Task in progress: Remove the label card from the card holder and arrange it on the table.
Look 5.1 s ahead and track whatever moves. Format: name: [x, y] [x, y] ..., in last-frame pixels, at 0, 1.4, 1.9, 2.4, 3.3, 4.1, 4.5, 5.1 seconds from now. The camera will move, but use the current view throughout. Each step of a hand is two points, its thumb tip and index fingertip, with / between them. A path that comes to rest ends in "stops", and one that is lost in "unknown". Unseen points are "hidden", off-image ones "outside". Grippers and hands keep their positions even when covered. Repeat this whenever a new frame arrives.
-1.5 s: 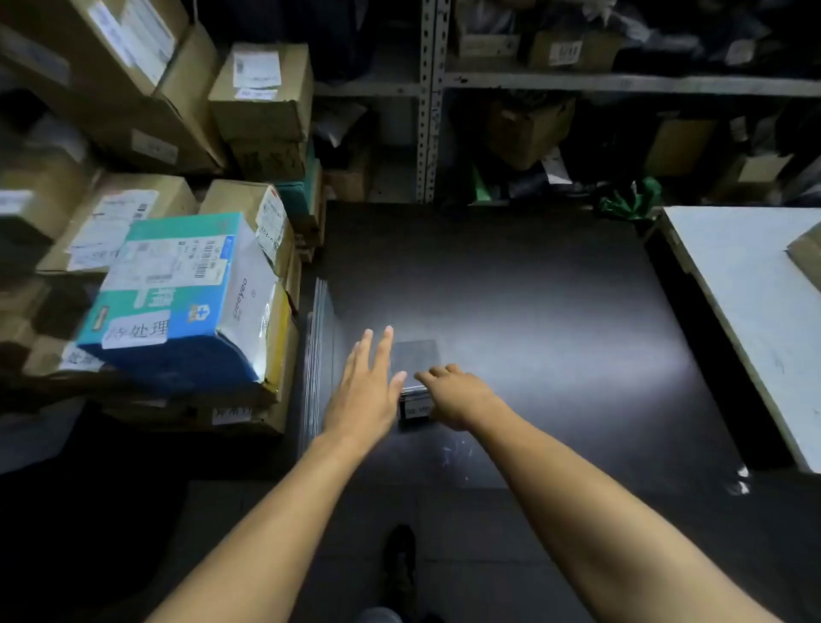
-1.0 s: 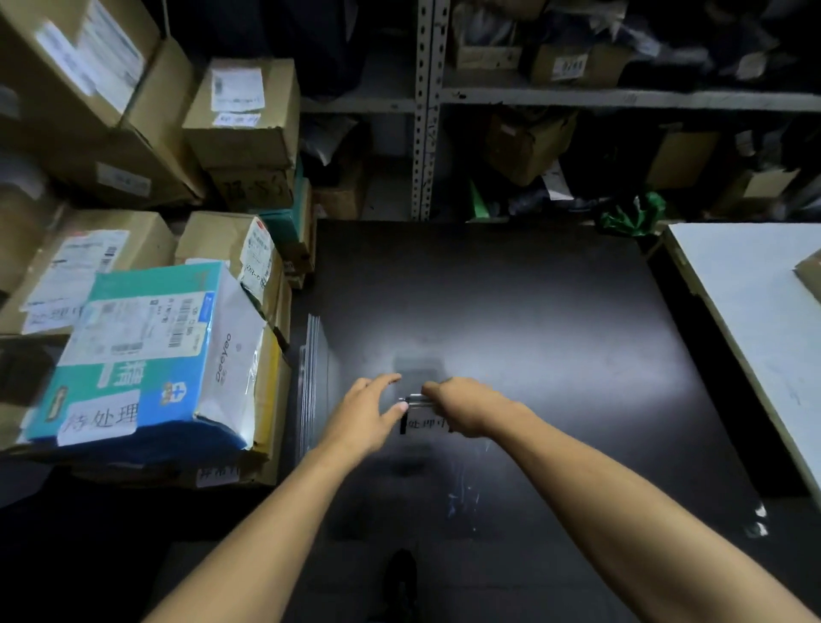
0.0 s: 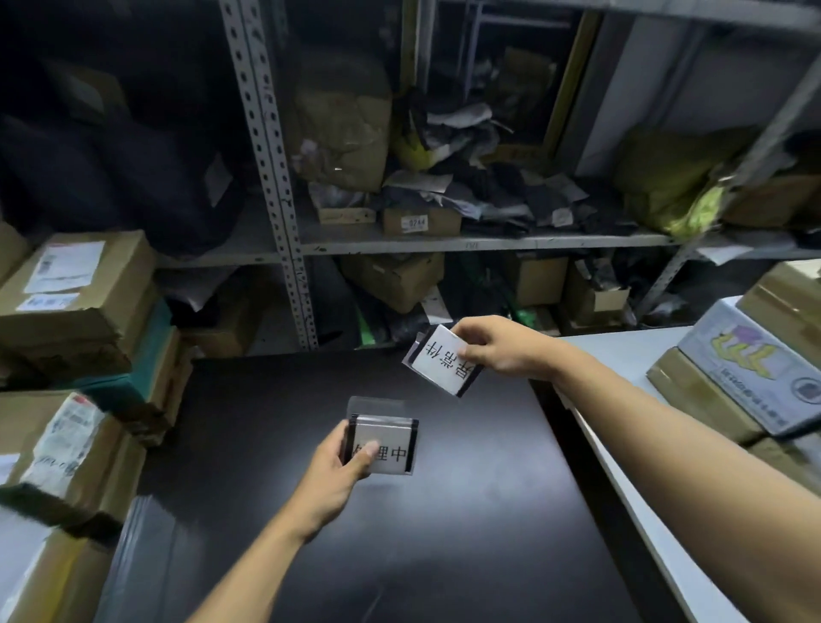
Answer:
label card 处理中 in clear stand: [384, 450] [433, 384] [418, 366] [409, 365] [355, 396] [356, 398] [336, 383] [259, 416]
label card 异常件 in clear stand: [444, 360] [476, 359] [476, 381] stops
label card 已完成 in clear stand: hidden hidden hidden [405, 337] [407, 354] [403, 389] stops
label card 待处理 in clear stand: hidden hidden hidden hidden hidden hidden [331, 357] [283, 335]
left hand: [377, 442]/[378, 425] [427, 383]/[427, 364] [414, 363]/[413, 355] [405, 361]/[394, 339] [350, 394]/[335, 360] [353, 395]/[337, 367] [330, 383]/[314, 348] [258, 404]/[234, 359]
right hand: [457, 352]/[450, 349] [489, 344]/[492, 340] [489, 368]/[492, 368] [416, 325]/[410, 334] [410, 342]/[407, 342] [410, 379]/[405, 380] [337, 338]/[333, 347] [278, 347]/[289, 311]

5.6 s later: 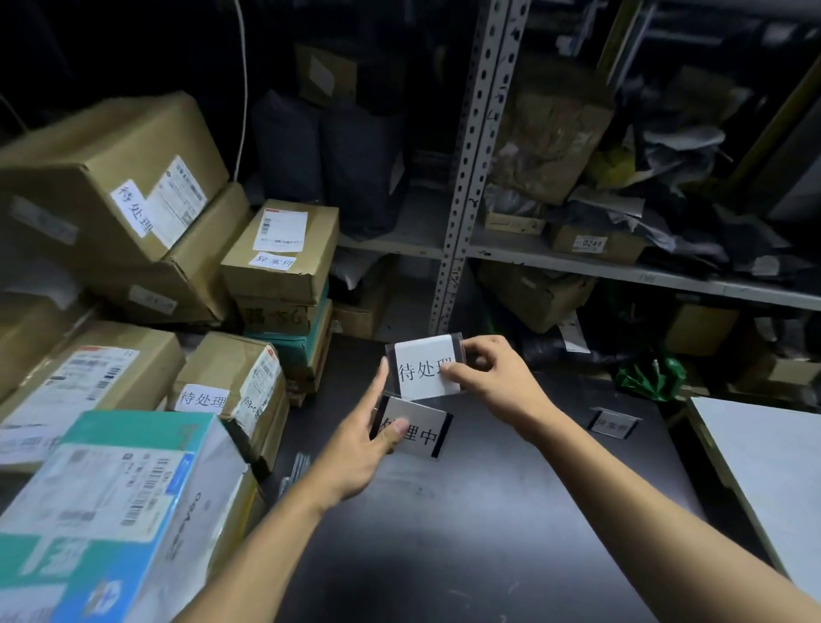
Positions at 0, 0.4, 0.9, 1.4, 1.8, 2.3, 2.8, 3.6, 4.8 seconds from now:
label card 处理中 in clear stand: [412, 428] [415, 415] [394, 379] [397, 380] [380, 382] [363, 387] [355, 392] stops
label card 待处理 in clear stand: [426, 367] [442, 357] [443, 388] [442, 400] stops
left hand: [412, 418]/[386, 354] [414, 410]/[393, 354] [392, 376]/[376, 340] [396, 374]/[378, 345] [364, 387]/[346, 361] [350, 385]/[341, 367] [345, 392]/[331, 369] [502, 390]/[505, 378] [540, 392]/[538, 371]
right hand: [442, 362]/[445, 355] [455, 359]/[458, 342] [454, 387]/[455, 380] [456, 396]/[450, 388] [400, 371]/[398, 363] [379, 385]/[380, 375] [373, 395]/[375, 380] [556, 387]/[551, 371] [585, 391]/[583, 381]

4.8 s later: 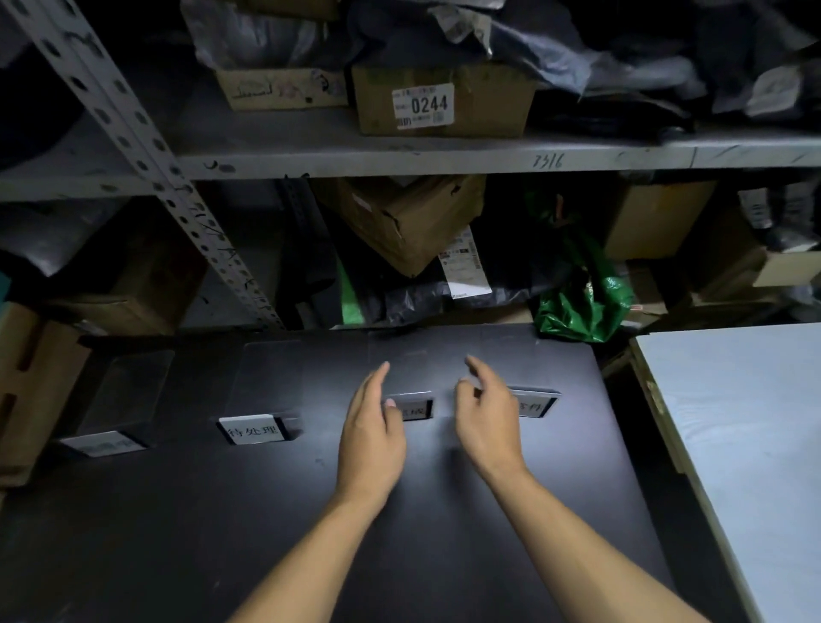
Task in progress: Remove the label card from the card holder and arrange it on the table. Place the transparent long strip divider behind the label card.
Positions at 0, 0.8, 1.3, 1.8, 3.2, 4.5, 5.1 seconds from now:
left hand: [387, 398]/[385, 360] [509, 423]/[488, 383] [495, 410]/[476, 369] [177, 530]/[179, 465] outside outside/[144, 546] outside/[64, 564]
right hand: [464, 378]/[467, 354] [559, 400]/[555, 380] [553, 393]/[560, 352] [198, 547]/[223, 455] outside [117, 542]/[147, 485] [99, 551]/[158, 495]

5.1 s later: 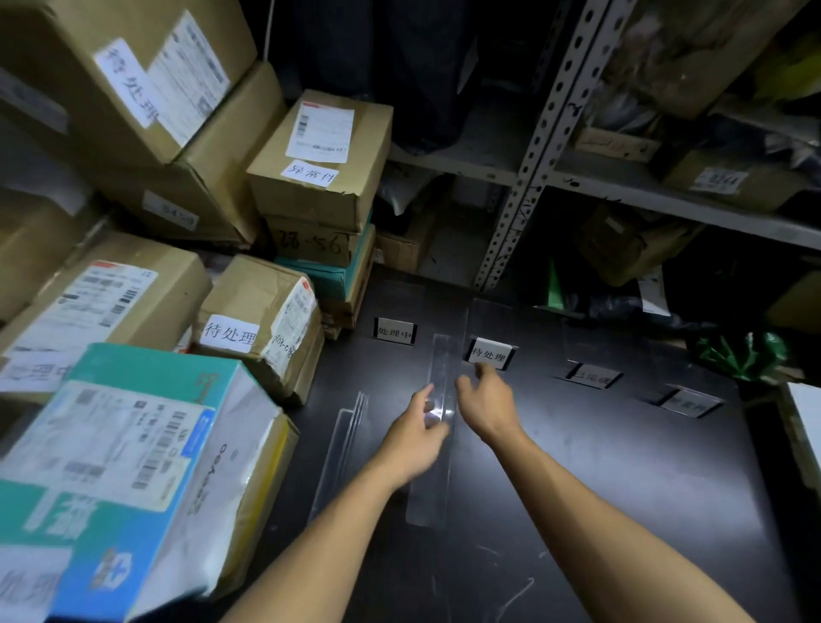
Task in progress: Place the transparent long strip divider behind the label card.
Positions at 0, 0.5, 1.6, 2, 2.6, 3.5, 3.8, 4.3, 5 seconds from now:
long transparent strip divider: [437, 417] [398, 492] stops
long transparent strip divider: hidden [346, 474] [399, 497] [410, 546] [422, 547] [420, 568] [430, 510] stops
long transparent strip divider: hidden hidden hidden hidden hidden hidden hidden [298, 521] [541, 445]
left hand: [445, 419]/[432, 380] [343, 506]/[316, 457] [394, 559]/[401, 487] [417, 590]/[421, 516] [443, 595]/[435, 519] [434, 560]/[419, 498] [345, 518]/[331, 464] [309, 534]/[314, 479] [564, 447]/[574, 383]
right hand: [462, 378]/[475, 364] [352, 493]/[359, 462] [408, 464]/[404, 463] [432, 507]/[434, 491] [446, 510]/[445, 486] [441, 494]/[455, 485] [356, 492]/[366, 458] [327, 503]/[350, 468] [564, 375]/[554, 335]

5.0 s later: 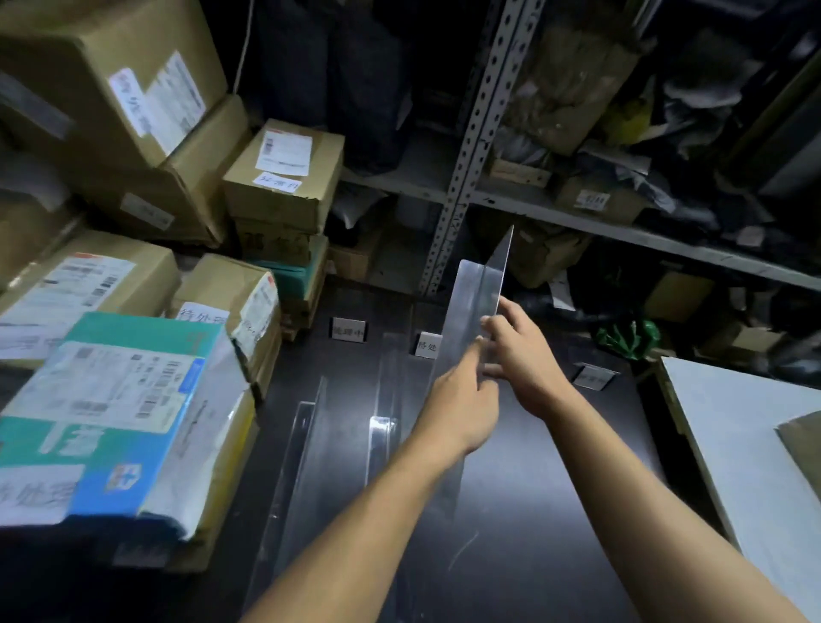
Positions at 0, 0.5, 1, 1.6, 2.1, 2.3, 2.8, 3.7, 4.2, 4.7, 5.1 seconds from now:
long transparent strip divider: [464, 353] [500, 406] [495, 403] [502, 411] [493, 436] stops
long transparent strip divider: hidden hidden hidden hidden hidden hidden [307, 480] [485, 531] [489, 566] stops
left hand: [486, 373]/[489, 325] [520, 418]/[518, 387] [518, 416]/[508, 386] [505, 401]/[488, 369] [376, 425]/[378, 392] [307, 508]/[290, 455] [282, 531]/[283, 483] [516, 584]/[518, 523] outside/[522, 569] outside/[519, 569] [508, 557]/[491, 509]
right hand: [483, 323]/[475, 296] [511, 375]/[503, 363] [506, 377]/[496, 368] [516, 369]/[520, 358] [392, 420]/[400, 389] [319, 480]/[334, 446] [293, 512]/[304, 484] [512, 496]/[492, 499] [522, 548]/[505, 543] [524, 558]/[509, 544] [514, 492]/[512, 467]

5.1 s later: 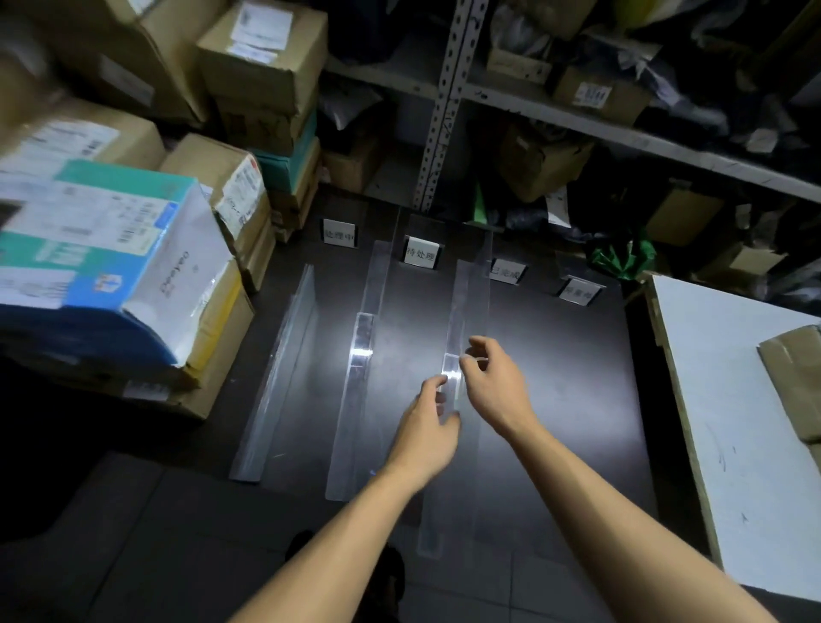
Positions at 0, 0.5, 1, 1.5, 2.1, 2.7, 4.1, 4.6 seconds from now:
long transparent strip divider: hidden hidden [275, 347] [268, 265] [563, 266] [559, 324] [539, 365] [539, 365]
left hand: [454, 408]/[445, 372] [271, 356]/[261, 327] [254, 371]/[264, 353] [267, 298]/[262, 258] [579, 305]/[583, 262] [579, 351]/[578, 318] [494, 306]/[494, 280] [283, 353]/[279, 313]
right hand: [465, 356]/[468, 339] [286, 342]/[298, 323] [264, 360]/[287, 349] [275, 239]/[308, 233] [581, 244]/[565, 215] [576, 306]/[570, 286] [526, 277]/[523, 256] [298, 345]/[308, 328]

